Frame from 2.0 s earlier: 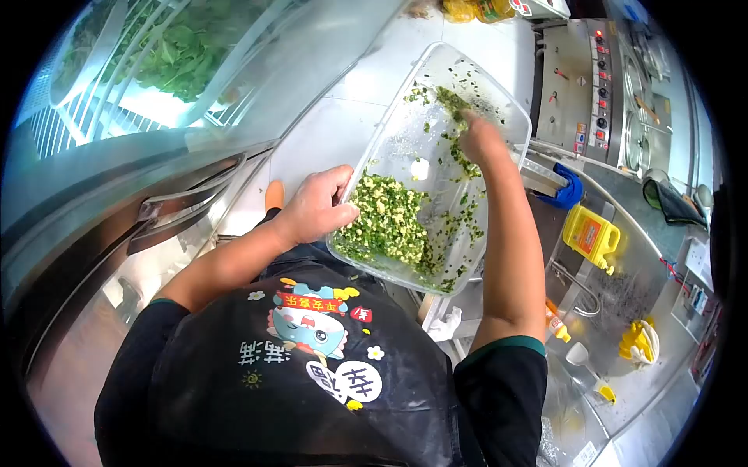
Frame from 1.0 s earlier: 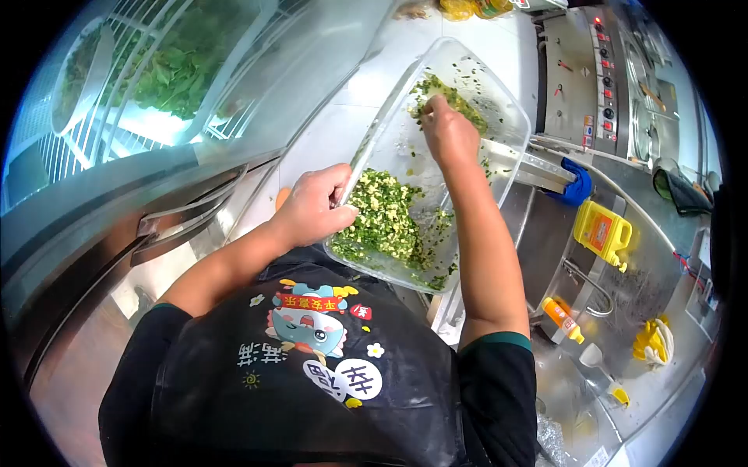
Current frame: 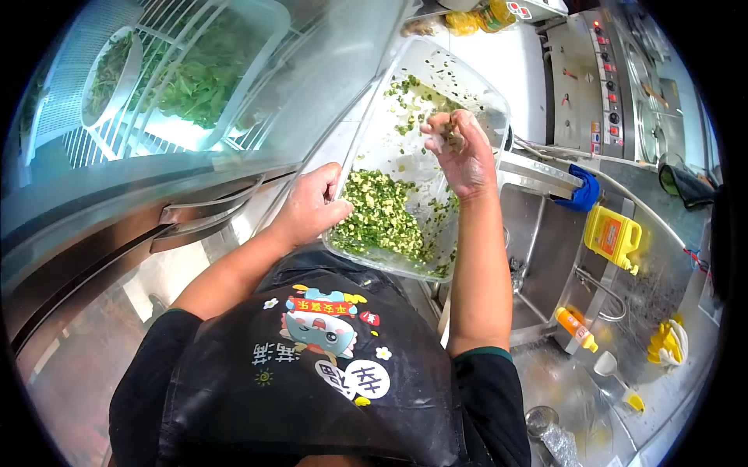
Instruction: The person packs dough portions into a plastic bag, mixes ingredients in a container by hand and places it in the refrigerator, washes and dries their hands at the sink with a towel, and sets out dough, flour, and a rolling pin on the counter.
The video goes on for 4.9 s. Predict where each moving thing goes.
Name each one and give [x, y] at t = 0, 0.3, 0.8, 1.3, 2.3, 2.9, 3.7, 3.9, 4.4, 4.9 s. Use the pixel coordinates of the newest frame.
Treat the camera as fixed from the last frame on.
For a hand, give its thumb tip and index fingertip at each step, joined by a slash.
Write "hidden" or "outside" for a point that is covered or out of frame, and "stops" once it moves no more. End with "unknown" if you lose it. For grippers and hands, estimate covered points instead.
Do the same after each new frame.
clear plastic tub of chopped greens: [415, 163] [408, 160] [400, 159] [394, 167] [396, 165] [425, 160] [460, 161] [470, 166] [459, 170] [460, 169]
metal faucet handle: hidden hidden hidden hidden hidden [613, 314] [597, 298] [590, 308] [570, 316] [570, 316]
left hand: [345, 204]/[327, 196] [341, 203]/[322, 196] [341, 211]/[326, 201] [335, 215]/[322, 204] [337, 210]/[320, 203] [333, 204]/[341, 177] [373, 212]/[378, 189] [380, 209]/[387, 186] [372, 201]/[382, 178] [377, 196]/[385, 173]
right hand: [464, 118]/[454, 118] [459, 120]/[458, 117] [440, 108]/[451, 105] [449, 106]/[457, 109] [458, 102]/[455, 108] [560, 180]/[545, 166] [595, 297]/[598, 293] [592, 304]/[587, 309] [570, 318]/[575, 312] [573, 333]/[575, 328]

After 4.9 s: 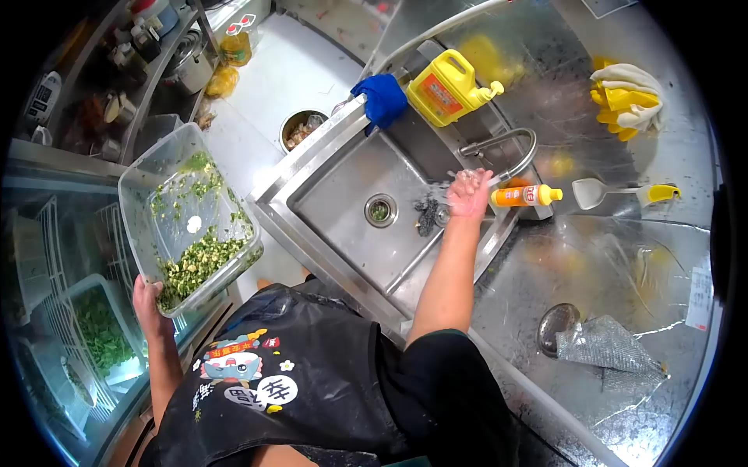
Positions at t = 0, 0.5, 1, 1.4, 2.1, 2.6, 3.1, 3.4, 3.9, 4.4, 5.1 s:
clear plastic tub of chopped greens: [191, 219] [192, 222] [194, 222] [197, 223] [195, 223] [197, 221] [179, 213] [167, 220] [159, 224] [198, 173] [184, 154]
glass refrigerator door: [133, 459] [133, 459] [133, 459] [133, 459] [133, 459] [133, 459] [133, 459] [133, 459] [133, 459] [133, 459] outside
left hand: [155, 286]/[156, 270] [155, 285]/[157, 270] [155, 287]/[157, 272] [157, 289]/[157, 271] [156, 288]/[158, 272] [156, 290]/[156, 270] [154, 290]/[154, 274] [153, 292]/[153, 281] [142, 287]/[145, 273] [174, 306]/[180, 305] [204, 404]/[205, 402]
right hand: [488, 170]/[482, 164] [487, 176]/[488, 175] [486, 176]/[485, 180] [488, 179]/[488, 174] [483, 171]/[476, 170] [489, 163]/[480, 164] [465, 158]/[460, 163] [340, 152]/[355, 181] [206, 184]/[243, 179] [224, 133]/[236, 129] [201, 103]/[212, 102]

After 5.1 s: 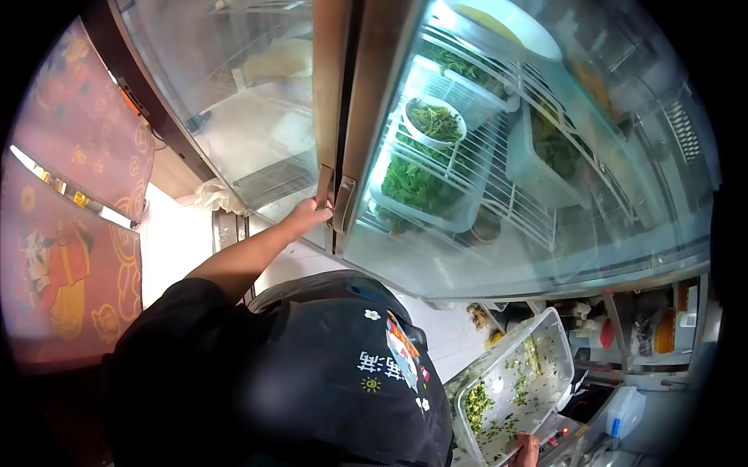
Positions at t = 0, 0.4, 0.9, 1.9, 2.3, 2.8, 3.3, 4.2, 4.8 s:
clear plastic tub of chopped greens: [511, 391] [525, 373] [520, 341] [297, 225] [211, 225] [170, 253] [149, 254] [170, 225] [185, 188]
glass refrigerator door: [240, 105] [191, 158] [105, 304] [61, 333] outside stops
left hand: [331, 213]/[330, 208] [310, 237]/[308, 237] [221, 303]/[220, 307] [166, 325]/[167, 327] [210, 340]/[205, 324] [177, 343]/[140, 317] [146, 331]/[113, 327] [135, 277]/[115, 268] [149, 228]/[131, 224]
right hand: [525, 431]/[519, 435] [553, 430]/[547, 426] [581, 388]/[582, 392] [343, 223]/[368, 231] [255, 207]/[272, 213] [239, 203]/[266, 214] [228, 189]/[252, 202] [235, 171]/[253, 204] [257, 211]/[255, 228]

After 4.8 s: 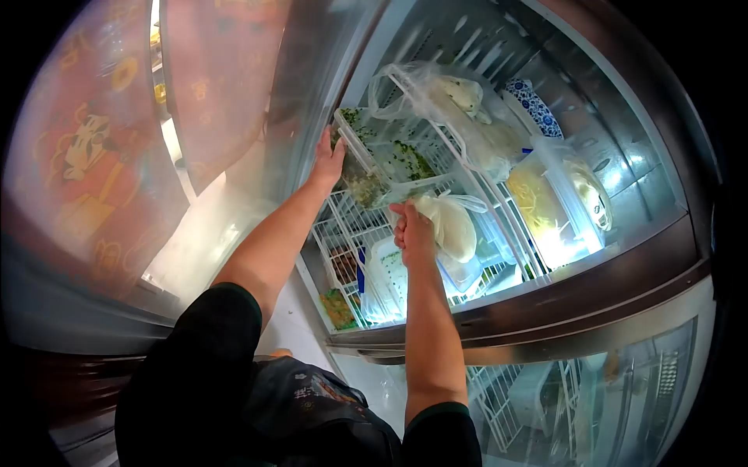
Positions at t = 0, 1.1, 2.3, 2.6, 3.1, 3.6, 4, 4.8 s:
glass refrigerator door: [164, 152] [159, 187] [383, 226] [436, 213] [438, 192] [438, 192] [438, 192] hidden
pink cartoon door curtain: [123, 134] [123, 134] [123, 134] [123, 134] [123, 134] [91, 126] [40, 125] hidden
left hand: [345, 141]/[330, 128] [238, 372]/[234, 371] [398, 371]/[380, 349] [389, 384]/[377, 357] [237, 237]/[224, 229] [165, 152]/[160, 154] [89, 117]/[85, 123] unknown
right hand: [410, 201]/[393, 208] [377, 338]/[376, 359] [411, 463]/outside [394, 457]/[394, 463] [333, 243]/[316, 268] [258, 216]/[268, 233] [179, 171]/[190, 175] [178, 96]/[181, 97]

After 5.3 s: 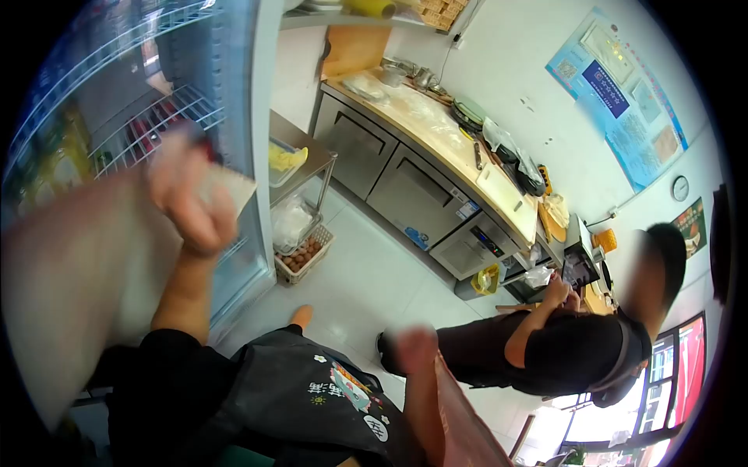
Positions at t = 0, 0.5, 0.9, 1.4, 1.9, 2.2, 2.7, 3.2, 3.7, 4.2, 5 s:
stainless steel counter fridge door: [418, 198] [418, 198] [418, 198] [412, 199] [417, 224] [411, 239] [433, 267] [462, 261] stops
left hand: [213, 179]/[194, 147] [374, 205]/[378, 192] [406, 182]/[404, 190] [405, 158]/[409, 168] [391, 188]/[397, 191] [379, 216]/[393, 216] [398, 252]/[405, 261] [398, 252]/[397, 263] [397, 203]/[395, 208] [404, 197]/[403, 202] [401, 198]/[400, 202]
right hand: [417, 325]/[411, 333] [441, 257]/[438, 258] [457, 230]/[456, 232] [442, 208]/[441, 207] [439, 163]/[437, 166] [432, 177]/[429, 180] [435, 200]/[432, 207] [444, 212]/[442, 220] [420, 216]/[416, 219] [415, 223]/[413, 226] [428, 213]/[425, 216]

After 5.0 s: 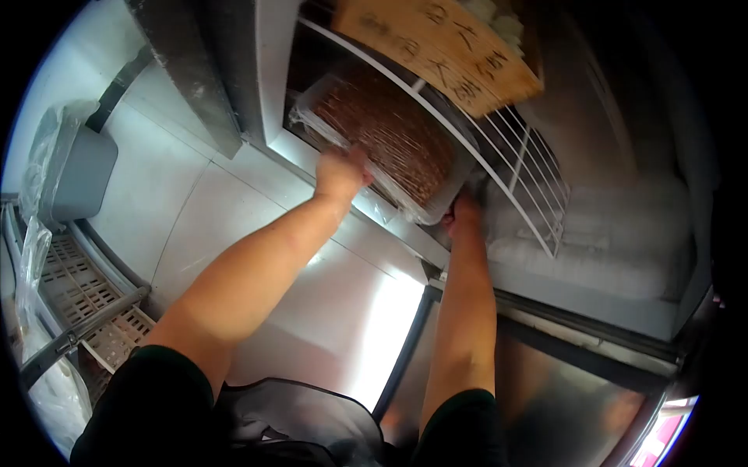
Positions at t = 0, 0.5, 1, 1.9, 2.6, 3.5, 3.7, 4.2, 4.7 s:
stainless steel counter fridge door: [538, 397] [538, 397] [538, 397] [538, 397] [538, 397] [538, 397] [538, 397] [538, 397] [483, 452]
plastic-wrapped tub of minced meat: [383, 138] [360, 124] [361, 135] [366, 139] [366, 139] [386, 129] [384, 125] [384, 125] hidden
small clear plastic container: hidden hidden hidden [433, 212] [458, 229] [466, 203] [466, 203] hidden hidden
left hand: [363, 146]/[361, 162] [358, 146]/[354, 169] [348, 159]/[344, 180] [404, 248]/[398, 209] [431, 270]/[418, 222] [404, 178]/[390, 170] [405, 209]/[387, 189] [276, 394]/[267, 363] outside
right hand: [460, 183]/[451, 194] [466, 129]/[459, 140] [519, 145]/[512, 157] [480, 246]/[461, 241] [443, 283]/[416, 298] [449, 221]/[438, 219] [445, 231]/[429, 229] outside unknown

